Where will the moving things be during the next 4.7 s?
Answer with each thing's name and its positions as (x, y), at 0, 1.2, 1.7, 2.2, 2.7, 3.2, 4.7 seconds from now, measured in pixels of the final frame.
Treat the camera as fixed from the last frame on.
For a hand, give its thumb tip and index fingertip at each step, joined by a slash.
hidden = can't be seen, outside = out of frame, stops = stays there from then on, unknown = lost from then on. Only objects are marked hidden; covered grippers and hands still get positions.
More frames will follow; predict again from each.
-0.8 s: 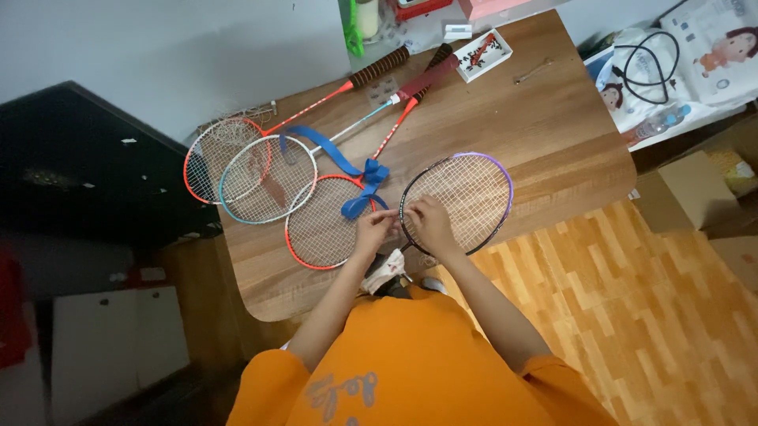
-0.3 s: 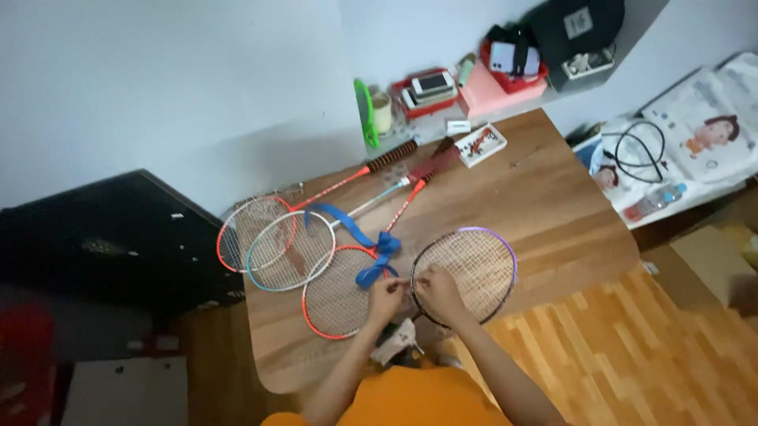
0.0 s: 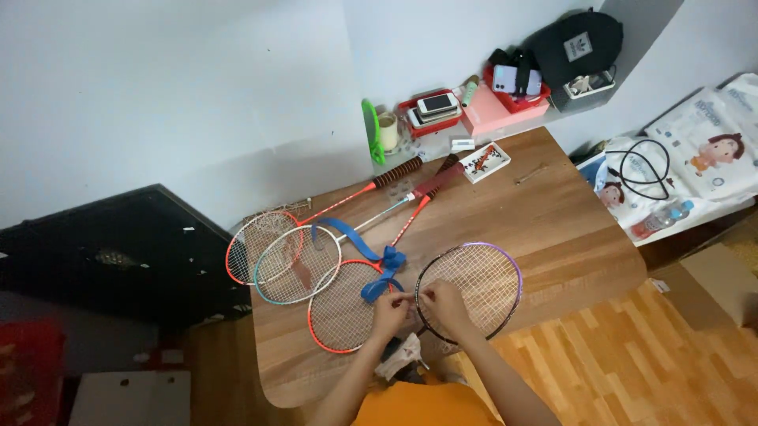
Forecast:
thin white racket string: (413, 296) (415, 297) (418, 301) (416, 302) (416, 300) (417, 300) (349, 328)
left hand: (407, 304)/(415, 297) (408, 305)/(416, 299) (410, 308)/(418, 301) (411, 309)/(419, 302) (409, 308)/(418, 301) (418, 300)/(417, 299) (354, 305)/(356, 302)
right hand: (421, 298)/(422, 296) (422, 298)/(423, 299) (424, 305)/(424, 303) (424, 304)/(426, 304) (423, 302)/(426, 302) (420, 303)/(425, 302) (351, 343)/(348, 348)

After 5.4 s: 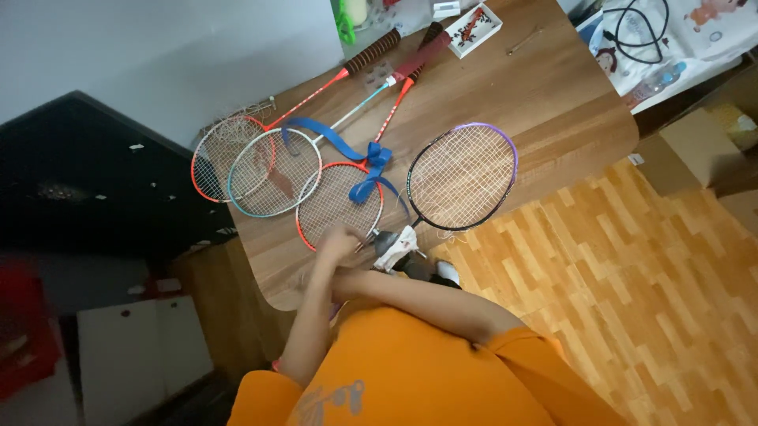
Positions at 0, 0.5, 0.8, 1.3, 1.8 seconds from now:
thin white racket string: (355, 251) (228, 233) (259, 250) (293, 282) (371, 220)
left hand: (357, 238)/(359, 241) (194, 215)/(205, 212) (201, 227)/(200, 231) (368, 219)/(376, 226) (357, 203)/(365, 208)
right hand: (323, 293)/(322, 290) (376, 207)/(377, 190) (336, 215)/(325, 210) (314, 268)/(303, 263) (375, 251)/(371, 234)

